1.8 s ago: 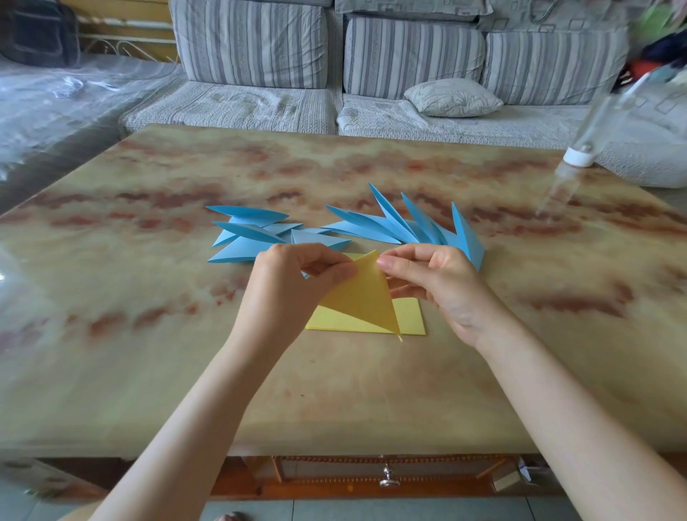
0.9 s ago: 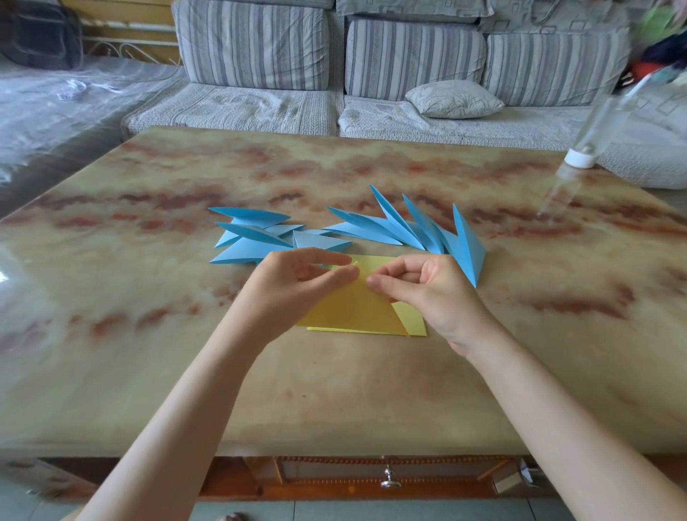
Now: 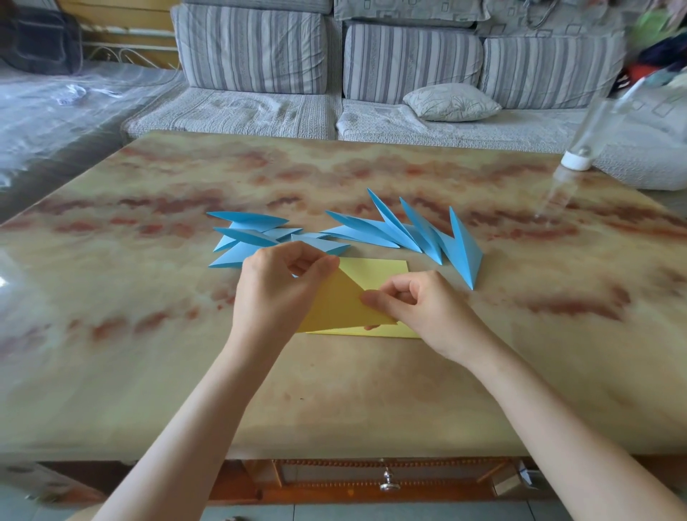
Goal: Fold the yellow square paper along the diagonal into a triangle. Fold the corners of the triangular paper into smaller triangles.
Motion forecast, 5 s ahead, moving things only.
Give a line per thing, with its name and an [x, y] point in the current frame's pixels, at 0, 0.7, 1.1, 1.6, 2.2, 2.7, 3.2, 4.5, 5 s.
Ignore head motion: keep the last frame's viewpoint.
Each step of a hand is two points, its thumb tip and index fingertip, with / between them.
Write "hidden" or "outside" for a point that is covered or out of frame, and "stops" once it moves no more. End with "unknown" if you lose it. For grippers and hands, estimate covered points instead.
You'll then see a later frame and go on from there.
yellow origami paper: [337, 305] [332, 305] [337, 308] [337, 304] [311, 282] [366, 272] [427, 261] [413, 252] [413, 252]
yellow origami paper: [375, 275] [375, 275] [375, 275] [375, 275] [375, 275] [375, 275] [375, 275] [338, 309] [354, 296]
left hand: [332, 256]/[332, 263] [325, 258]/[325, 264] [331, 261]/[329, 269] [337, 257]/[335, 268] [298, 238]/[297, 248] [331, 251]/[332, 258] [365, 329]/[368, 296] [312, 313]/[299, 284] [323, 294]/[329, 280]
right hand: [359, 290]/[368, 314] [359, 296]/[383, 328] [367, 291]/[387, 320] [364, 289]/[361, 294] [395, 298]/[398, 307] [409, 277]/[408, 270] [462, 271]/[450, 268] [376, 313]/[377, 305] [384, 292]/[397, 300]

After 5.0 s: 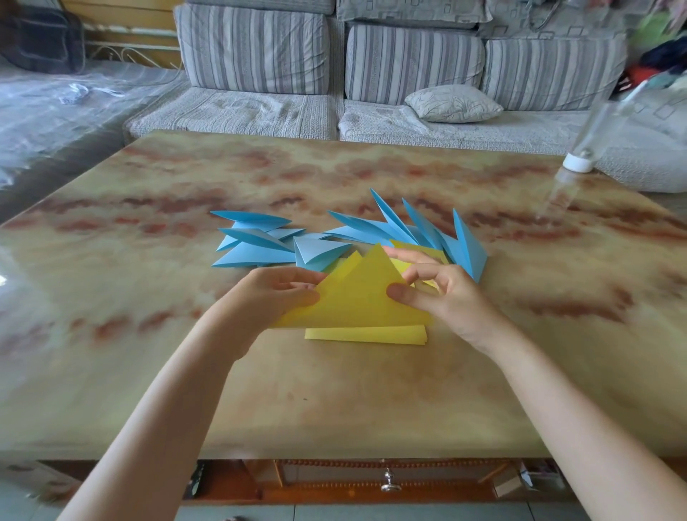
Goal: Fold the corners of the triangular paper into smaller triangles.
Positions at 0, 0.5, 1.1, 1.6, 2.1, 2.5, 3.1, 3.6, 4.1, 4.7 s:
yellow origami paper: [360, 297] [357, 296] [371, 308] [358, 319] [358, 319] [357, 321] [341, 274] [349, 273] [347, 268] [346, 265]
left hand: [328, 294]/[334, 281] [328, 253]/[345, 271] [372, 306]/[363, 276] [355, 267]/[356, 262] [355, 265]/[358, 266] [358, 268]/[356, 267] [309, 235]/[309, 230] [316, 247]/[317, 243] [309, 247]/[310, 240] [305, 249]/[306, 240]
right hand: [389, 293]/[402, 301] [379, 290]/[387, 271] [377, 282]/[385, 279] [369, 285]/[376, 282] [368, 285]/[375, 285] [367, 283]/[374, 286] [382, 263]/[378, 254] [355, 278]/[356, 275] [365, 268]/[362, 271] [367, 267]/[364, 270]

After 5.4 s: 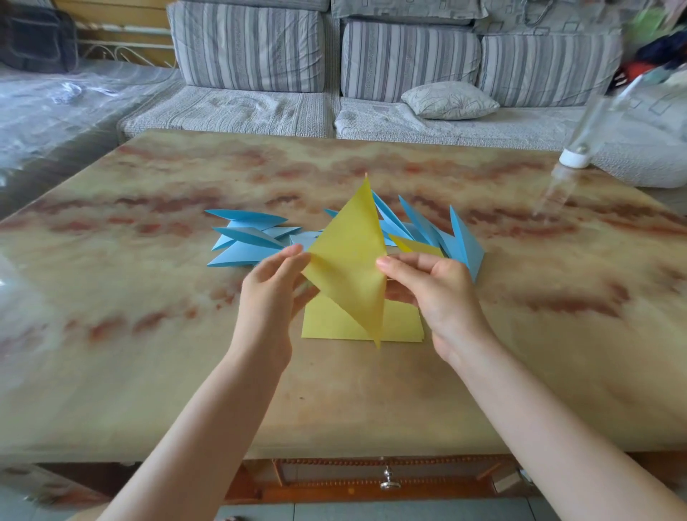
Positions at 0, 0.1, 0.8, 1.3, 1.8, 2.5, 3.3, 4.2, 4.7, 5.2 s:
yellow origami paper: [352, 263] [352, 274] [355, 340] [329, 328] [323, 324] [355, 341] [370, 337] [359, 282] [362, 304] [354, 253]
left hand: [306, 251]/[305, 243] [308, 243]/[285, 214] [360, 291]/[355, 293] [328, 283]/[330, 286] [312, 281]/[314, 284] [352, 296]/[355, 300] [314, 294]/[314, 296] [343, 262]/[339, 250] [335, 284]/[346, 273] [334, 272]/[344, 259]
right hand: [378, 262]/[378, 264] [378, 266]/[382, 266] [354, 302]/[356, 300] [372, 307]/[376, 309] [398, 304]/[402, 313] [356, 302]/[357, 298] [374, 307]/[380, 305] [380, 268]/[383, 268] [372, 300]/[366, 284] [387, 270]/[380, 266]

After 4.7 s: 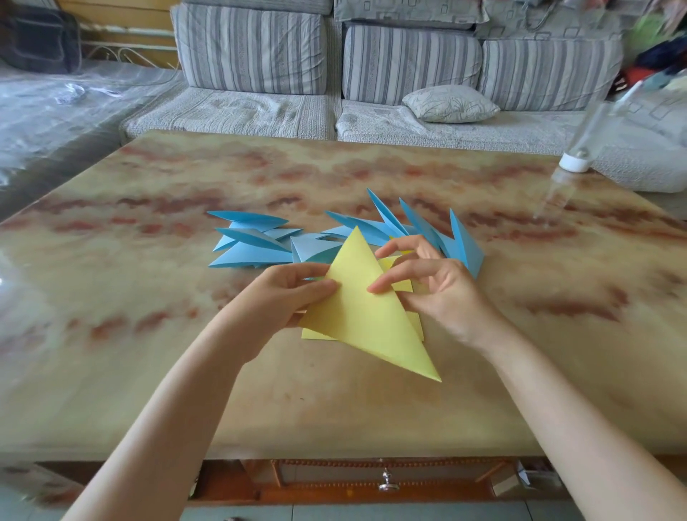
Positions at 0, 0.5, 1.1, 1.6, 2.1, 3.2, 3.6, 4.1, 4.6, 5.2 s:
yellow origami paper: [363, 306] [355, 255] [343, 279] [338, 282] [342, 283] [341, 294] [339, 288] [359, 285] [366, 311] [370, 300]
left hand: [337, 286]/[347, 274] [336, 274]/[346, 261] [338, 246]/[345, 239] [326, 250]/[330, 239] [330, 248]/[331, 237] [323, 240]/[326, 224] [311, 238]/[314, 224] [318, 243]/[315, 229] [351, 278]/[355, 283] [348, 271]/[352, 278]
right hand: [373, 302]/[367, 286] [388, 272]/[381, 268] [368, 285]/[375, 270] [374, 288]/[376, 285] [371, 280]/[375, 283] [367, 284]/[367, 280] [362, 275]/[356, 274] [370, 270]/[371, 269] [366, 286]/[371, 279] [380, 261]/[378, 265]

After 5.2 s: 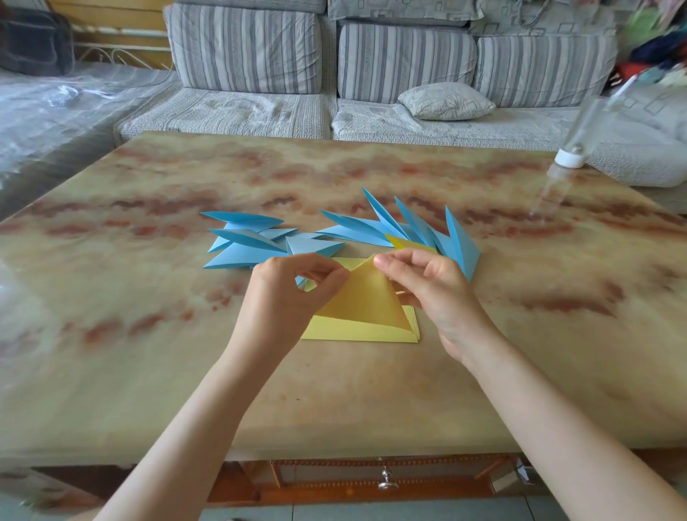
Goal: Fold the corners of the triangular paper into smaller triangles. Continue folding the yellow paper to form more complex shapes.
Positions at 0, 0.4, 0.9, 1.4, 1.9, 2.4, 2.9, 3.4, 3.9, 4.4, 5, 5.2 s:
yellow origami paper: [365, 300] [357, 306] [346, 317] [338, 309] [328, 307] [327, 303] [343, 321] [326, 297] [350, 308] [446, 253] [441, 244] [441, 244]
yellow origami paper: [352, 331] [352, 331] [352, 331] [352, 331] [352, 331] [352, 331] [352, 331] [352, 331] [352, 331] [352, 331] [372, 311] [366, 321]
left hand: [342, 270]/[346, 277] [345, 273]/[347, 270] [341, 267]/[341, 275] [331, 261]/[329, 270] [325, 258]/[323, 267] [321, 256]/[319, 265] [348, 271]/[343, 279] [319, 252]/[317, 261] [353, 257]/[348, 273] [368, 335]/[367, 289] [363, 328]/[367, 301] [373, 343]/[363, 302]
right hand: [374, 260]/[372, 264] [367, 280]/[370, 279] [351, 289]/[355, 289] [354, 293]/[376, 312] [357, 306]/[370, 315] [358, 295]/[403, 329] [354, 287]/[356, 286] [376, 311]/[385, 322] [378, 299]/[376, 279] [467, 255]/[474, 247] [394, 277]/[393, 268] [372, 344]/[361, 288]

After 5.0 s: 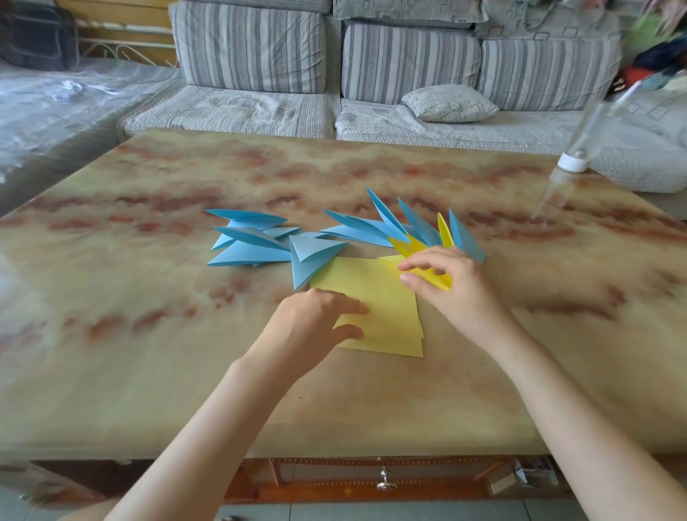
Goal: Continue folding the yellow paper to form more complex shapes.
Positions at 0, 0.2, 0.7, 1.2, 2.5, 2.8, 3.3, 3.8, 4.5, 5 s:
yellow origami paper: [376, 310] [370, 321] [375, 320] [374, 314] [357, 298] [357, 298] [362, 302] [374, 306] [360, 323] [360, 323]
left hand: [366, 328]/[370, 301] [375, 343]/[366, 302] [372, 353]/[372, 300] [370, 323]/[363, 298] [323, 309]/[326, 272] [334, 293]/[335, 270] [333, 301]/[355, 277] [356, 309]/[358, 287] [357, 275]/[358, 266] [356, 275]/[356, 268]
right hand: [398, 278]/[397, 268] [375, 344]/[364, 288] [386, 359]/[367, 296] [402, 314]/[379, 300] [397, 319]/[398, 316] [393, 305]/[403, 311] [386, 292]/[388, 283] [382, 287]/[384, 269] [369, 296]/[375, 291] [368, 295]/[374, 289]

